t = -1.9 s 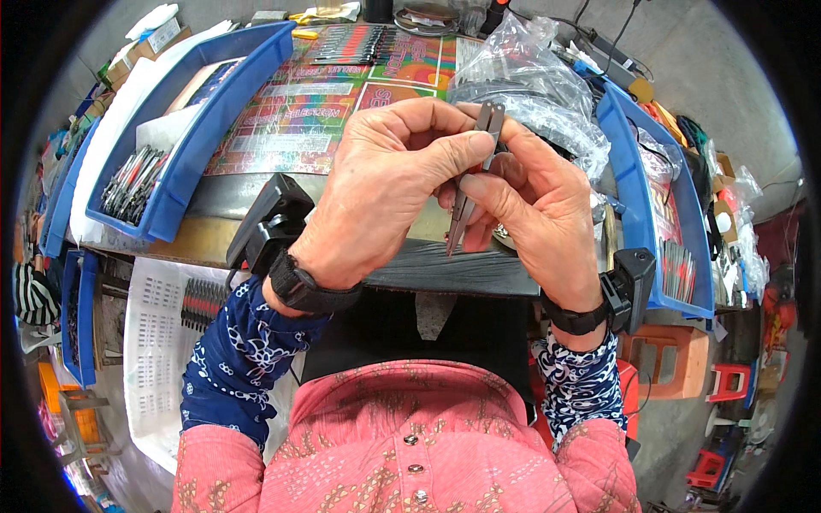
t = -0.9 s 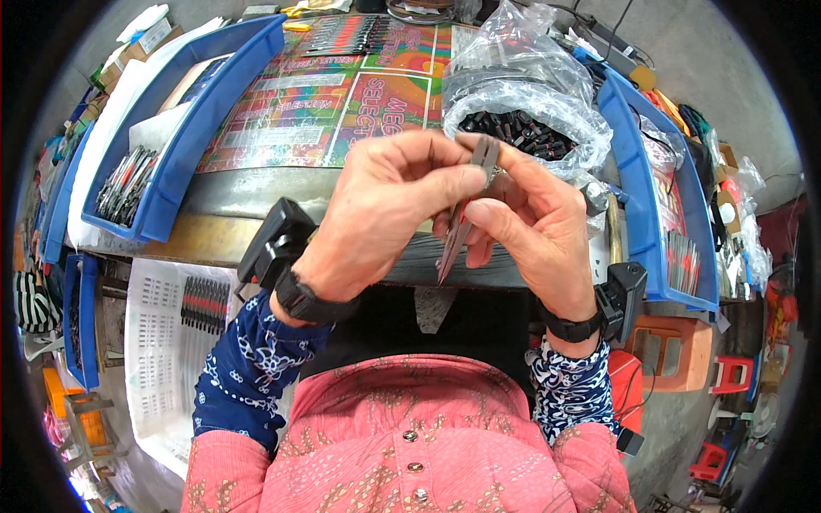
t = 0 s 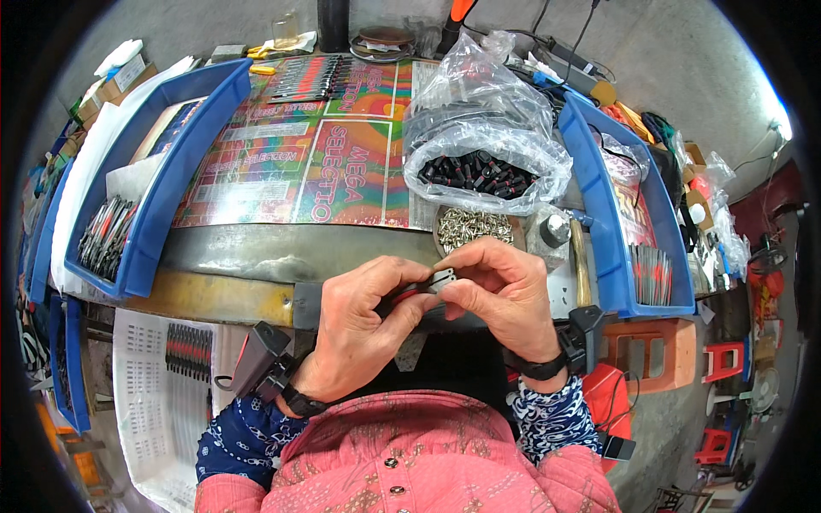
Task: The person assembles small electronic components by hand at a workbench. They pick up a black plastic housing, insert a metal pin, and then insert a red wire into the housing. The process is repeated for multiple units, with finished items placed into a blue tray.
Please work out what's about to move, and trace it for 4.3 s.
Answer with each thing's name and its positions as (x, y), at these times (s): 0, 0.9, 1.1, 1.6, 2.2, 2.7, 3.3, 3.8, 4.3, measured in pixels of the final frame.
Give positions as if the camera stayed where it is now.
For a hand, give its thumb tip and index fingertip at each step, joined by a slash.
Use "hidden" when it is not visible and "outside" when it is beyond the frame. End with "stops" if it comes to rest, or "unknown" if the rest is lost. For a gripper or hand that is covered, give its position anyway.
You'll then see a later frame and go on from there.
pair of grey and red metal compass legs: (413, 290) (374, 284) (375, 287) (391, 315) (415, 345) (416, 359) (409, 369) (404, 376) hidden
black plastic compass head with red ring: hidden hidden hidden (460, 285) (451, 329) (435, 353) (434, 363) (429, 369) (425, 379)
left hand: (428, 297)/(425, 279) (385, 291)/(383, 268) (387, 294)/(385, 271) (401, 321)/(402, 300) (416, 350)/(421, 334) (418, 366)/(422, 349) (414, 378)/(418, 359) (412, 380)/(413, 363) (406, 389)/(410, 373)
right hand: (443, 284)/(440, 265) (491, 164)/(499, 156) (495, 162)/(502, 153) (470, 288)/(462, 273) (466, 317)/(453, 310) (442, 338)/(437, 340) (435, 374)/(433, 351) (431, 382)/(432, 355) (429, 387)/(426, 366)

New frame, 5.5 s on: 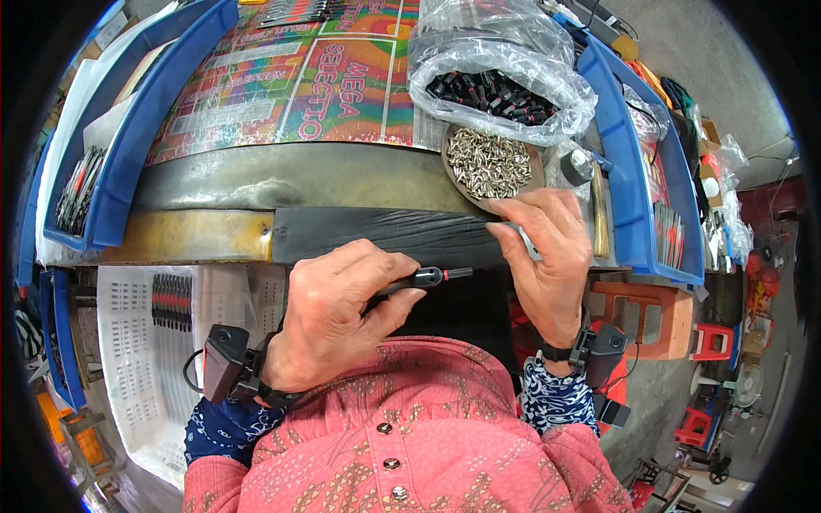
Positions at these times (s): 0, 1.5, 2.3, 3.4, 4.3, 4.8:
black plastic compass head with red ring: (430, 276) (428, 286) (433, 298) (425, 296) (432, 287) (426, 291)
small silver metal pin: hidden (444, 279) (443, 293) (426, 292) (434, 283) (436, 283)
left hand: (411, 295)/(409, 269) (407, 305)/(409, 282) (415, 316)/(415, 292) (412, 312)/(412, 293) (411, 305)/(413, 282) (406, 300)/(414, 275)
right hand: (495, 227)/(499, 203) (451, 282)/(464, 269) (452, 289)/(459, 281) (439, 295)/(442, 284) (437, 286)/(447, 272) (429, 281)/(419, 283)

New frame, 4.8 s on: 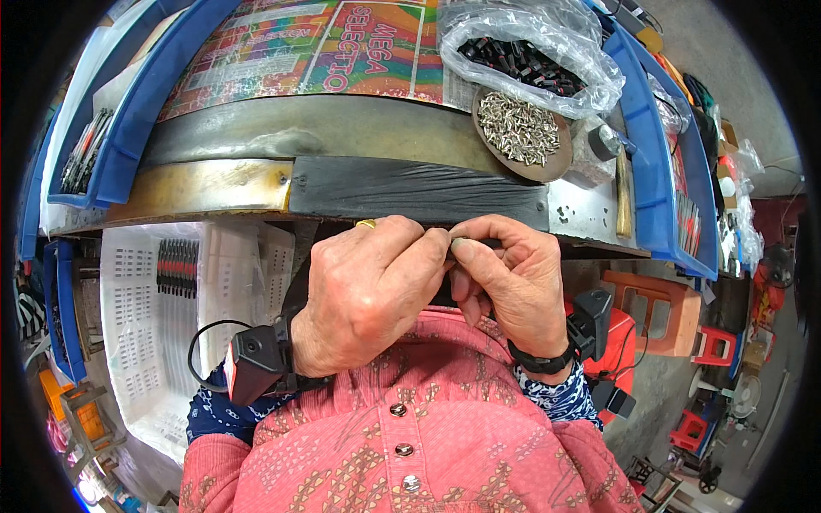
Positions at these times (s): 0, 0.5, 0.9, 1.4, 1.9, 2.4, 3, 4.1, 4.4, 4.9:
black plastic compass head with red ring: (452, 251) (451, 246) (461, 246) (460, 244) (479, 239) (462, 217) (463, 221) (469, 248) (468, 246) (467, 234)
small silver metal pin: hidden hidden hidden hidden hidden hidden hidden (485, 252) (479, 250) (473, 236)
left hand: (430, 260)/(441, 232) (430, 259)/(441, 231) (428, 263)/(441, 234) (433, 253)/(448, 233) (451, 254)/(467, 228) (442, 237)/(447, 209) (445, 239)/(446, 214) (439, 265)/(449, 238) (434, 266)/(448, 236) (434, 254)/(448, 227)
right hand: (456, 240)/(443, 243) (457, 238)/(442, 240) (458, 252)/(445, 239) (465, 231)/(449, 236) (483, 228)/(472, 234) (531, 194)/(538, 162) (535, 188)/(536, 172) (487, 256)/(501, 242) (482, 256)/(496, 242) (469, 242)/(488, 234)

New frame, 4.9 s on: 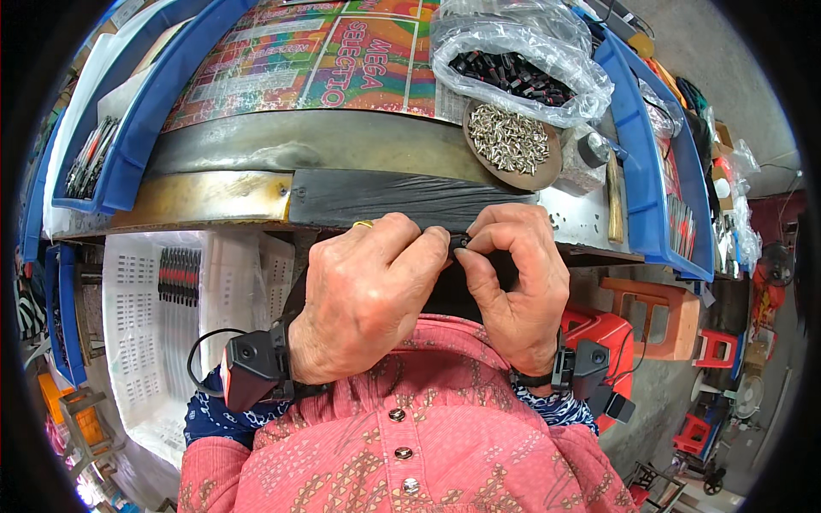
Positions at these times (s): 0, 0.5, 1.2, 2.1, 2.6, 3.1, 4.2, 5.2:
pair of grey and red metal compass legs: hidden hidden hidden hidden hidden hidden (339, 163) (295, 18)
black plastic compass head with red ring: (458, 242) (454, 250) (451, 256) (445, 258) (449, 249) (448, 251) (374, 153) (321, 10)
left hand: (426, 262)/(439, 235) (428, 268)/(434, 242) (427, 270)/(434, 245) (427, 270)/(428, 262) (423, 261)/(430, 246) (428, 259)/(433, 250) (362, 173)/(356, 144) (298, 24)/(302, 12)
right hand: (460, 250)/(478, 241) (455, 260)/(452, 233) (465, 254)/(455, 241) (449, 240)/(450, 245) (467, 234)/(448, 233) (456, 232)/(453, 239) (498, 222)/(499, 206) (501, 210)/(507, 202)

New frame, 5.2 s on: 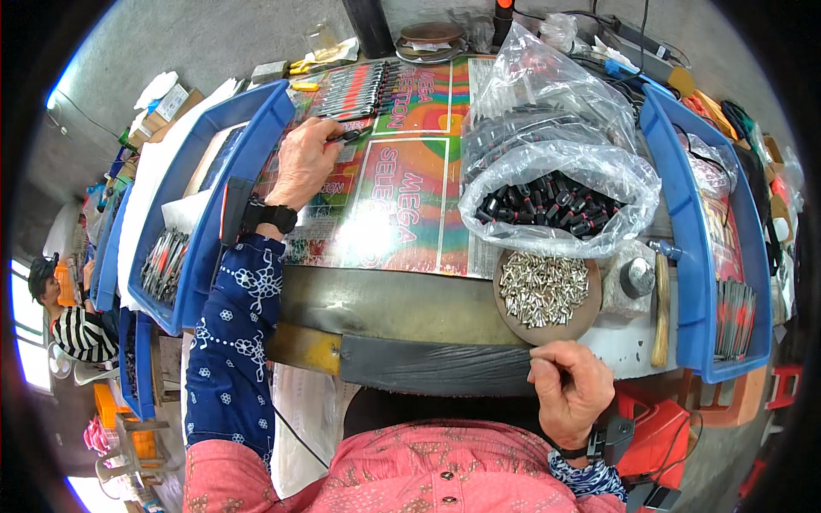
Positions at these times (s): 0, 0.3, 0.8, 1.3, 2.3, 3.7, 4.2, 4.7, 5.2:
pair of grey and red metal compass legs: (331, 140) (340, 125) stops
black plastic compass head with red ring: (350, 135) (361, 121) (364, 116) (372, 116) stops
grey metal compass leg with lead holder: hidden hidden hidden hidden hidden hidden (177, 223) (227, 264) (341, 349)
grey and red pointed compass leg: hidden hidden hidden hidden hidden hidden (701, 302) (712, 299) (727, 342)
left hand: (336, 143)/(337, 128) (344, 130)/(348, 119) (346, 124)/(351, 111) (340, 134)/(345, 123) (177, 227)/(179, 223) (165, 226)/(169, 225) (176, 236)/(179, 221) (224, 260)/(231, 241) (336, 356)/(341, 330)
right hand: (532, 359)/(537, 353) (526, 368)/(535, 358) (527, 367)/(537, 358) (539, 352)/(543, 348) (558, 323)/(558, 327) (727, 292)/(726, 287) (702, 271)/(701, 255) (708, 301)/(707, 306) (714, 344)/(717, 333)

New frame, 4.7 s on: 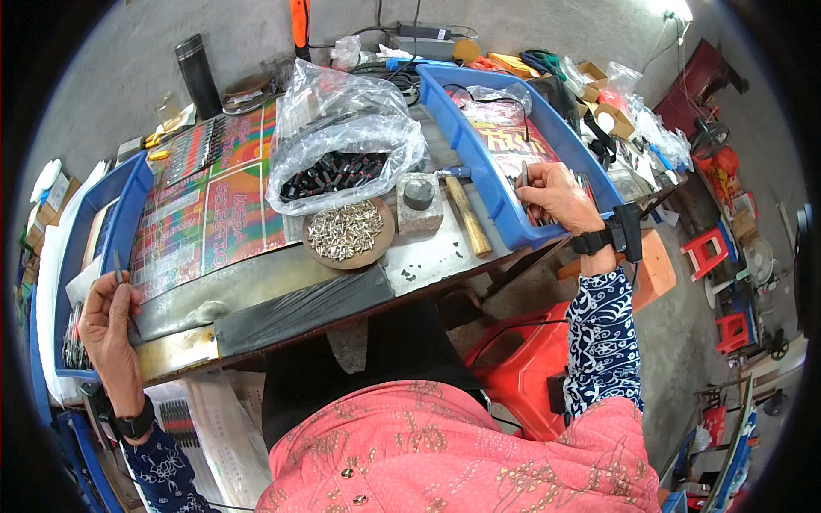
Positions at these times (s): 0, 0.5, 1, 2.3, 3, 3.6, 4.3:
grey metal compass leg with lead holder: (124, 292) (205, 307) (284, 352) (309, 362) (256, 278) (245, 248) (257, 259)
grey and red pointed compass leg: (525, 190) (515, 188) (333, 339) (328, 357) (265, 275) (250, 246) (264, 257)
left hand: (122, 288)/(125, 274) (203, 313)/(202, 293) (286, 348)/(288, 334) (303, 358)/(311, 354) (246, 253)/(258, 248) (238, 219)/(245, 215) (250, 231)/(256, 228)
right hand: (518, 192)/(521, 197) (498, 193)/(497, 186) (320, 365)/(297, 319) (317, 378)/(293, 327) (251, 286)/(241, 245) (239, 251)/(231, 216) (253, 260)/(245, 227)

